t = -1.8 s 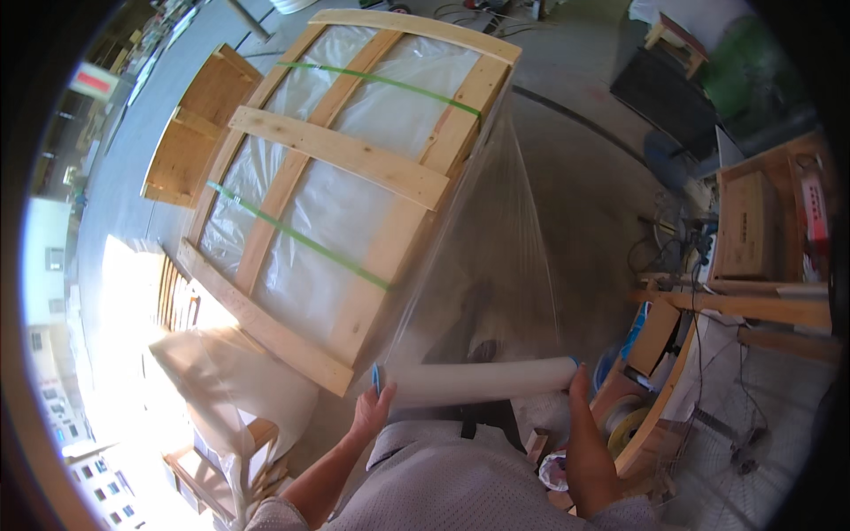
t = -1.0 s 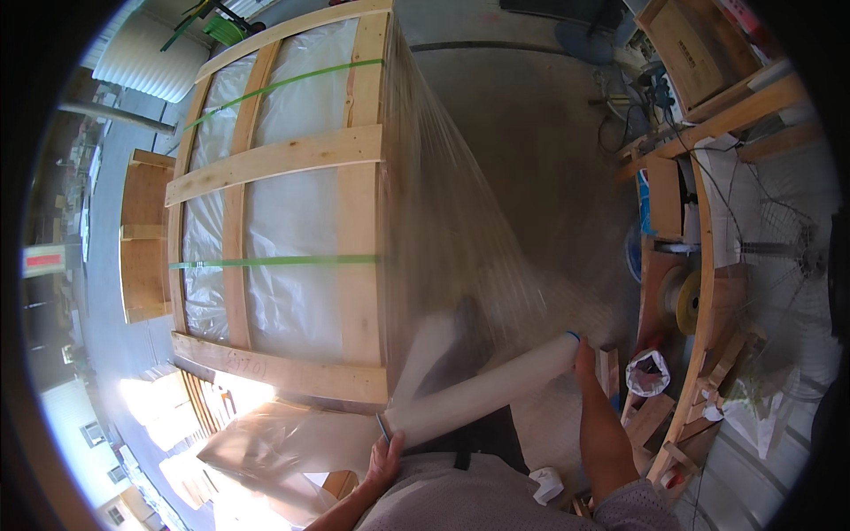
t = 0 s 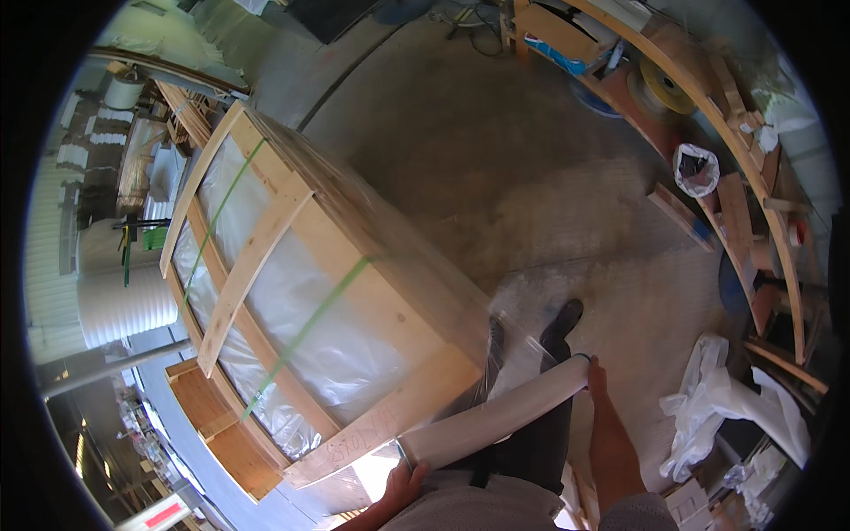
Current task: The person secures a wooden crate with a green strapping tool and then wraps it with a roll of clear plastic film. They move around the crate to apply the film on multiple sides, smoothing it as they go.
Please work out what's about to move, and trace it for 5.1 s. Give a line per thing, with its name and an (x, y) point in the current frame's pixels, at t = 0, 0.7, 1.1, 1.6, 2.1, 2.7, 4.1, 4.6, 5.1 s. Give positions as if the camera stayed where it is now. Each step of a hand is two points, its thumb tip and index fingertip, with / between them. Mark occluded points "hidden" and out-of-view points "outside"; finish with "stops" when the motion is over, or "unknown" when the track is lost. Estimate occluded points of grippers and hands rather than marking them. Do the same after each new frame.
roll of clear stretch film: (498, 417) (461, 461) (439, 474) (402, 484) (374, 491) (334, 481) (250, 446) (205, 415) (171, 372)
left hand: (423, 463)/(419, 463) (380, 481)/(380, 477) (358, 492)/(359, 484) (331, 490)/(329, 485) (312, 500)/(310, 492) (279, 487)/(276, 478) (218, 459)/(219, 445) (197, 397)/(208, 390) (165, 335)/(179, 332)
right hand: (597, 354)/(586, 367) (571, 431)/(557, 434) (547, 457)/(538, 454) (503, 487)/(493, 481) (465, 496)/(457, 488) (409, 487)/(398, 482) (269, 467)/(277, 456) (208, 445)/(215, 434) (170, 413)/(181, 406)

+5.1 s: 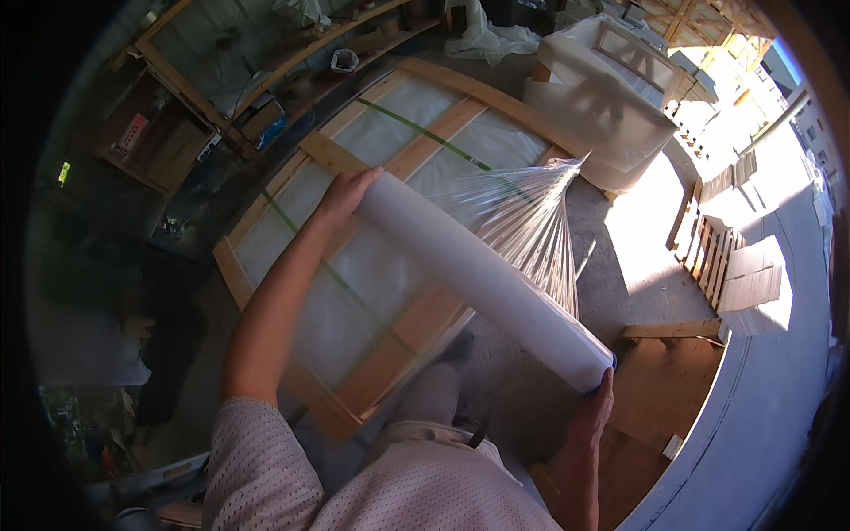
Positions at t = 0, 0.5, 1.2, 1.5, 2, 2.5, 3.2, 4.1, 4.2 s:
roll of clear stretch film: (485, 279) (430, 343) (278, 392) (277, 403) (310, 389) (325, 365) (321, 365) (308, 395) (296, 396)
left hand: (378, 169)/(385, 181) (309, 210)/(322, 219) (231, 294)/(240, 297) (235, 325)/(239, 330) (279, 335)/(282, 332) (301, 329)/(302, 329) (303, 326)/(303, 323) (274, 329)/(273, 330) (256, 326)/(254, 322)
right hand: (615, 369)/(592, 359) (560, 442)/(542, 425) (352, 486)/(348, 473) (343, 480)/(334, 480) (357, 447)/(359, 447) (363, 442)/(369, 447) (343, 408)/(351, 389) (365, 447)/(365, 447) (352, 454)/(354, 453)

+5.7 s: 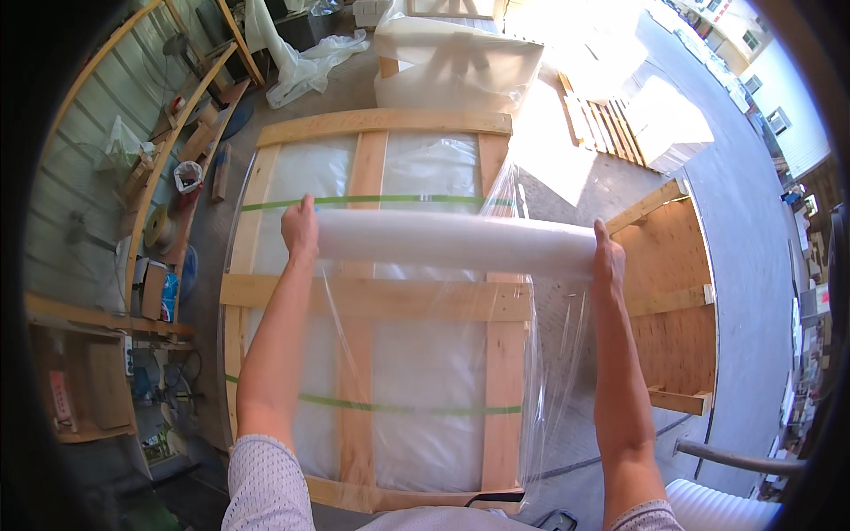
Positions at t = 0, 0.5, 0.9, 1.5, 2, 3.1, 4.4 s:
roll of clear stretch film: (454, 240) (457, 201) (459, 192) (446, 172) (443, 180) (425, 215) (440, 237)
left hand: (307, 200)/(312, 218) (430, 173)/(415, 168) (443, 171)/(430, 168) (419, 153)/(405, 142) (421, 160)/(408, 152) (397, 192)/(386, 183) (419, 230)/(387, 234)
right hand: (601, 230)/(587, 251) (555, 194)/(560, 205) (508, 361)/(511, 357) (545, 496)/(537, 495) (515, 464)/(496, 466) (609, 350)/(600, 359) (518, 94)/(513, 102)

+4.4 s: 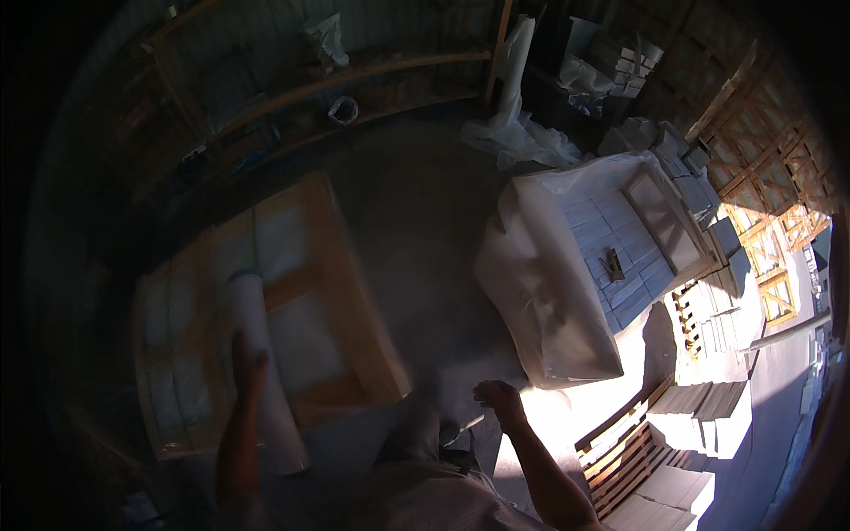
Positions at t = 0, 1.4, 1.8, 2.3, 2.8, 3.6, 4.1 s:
roll of clear stretch film: (262, 372) (269, 377) (271, 375) (271, 375) (357, 335) (425, 311) (403, 336)
left hand: (262, 354)/(241, 333) (242, 373)/(248, 378) (284, 477)/(290, 485) (302, 486)/(307, 483) (383, 466)/(401, 466) (453, 362)/(459, 385) (412, 377)/(423, 390)
right hand: (483, 390)/(480, 387) (242, 278)/(251, 272) (244, 280)/(258, 280) (233, 278)/(248, 276) (316, 242)/(327, 239) (401, 248)/(385, 249) (412, 286)/(406, 285)

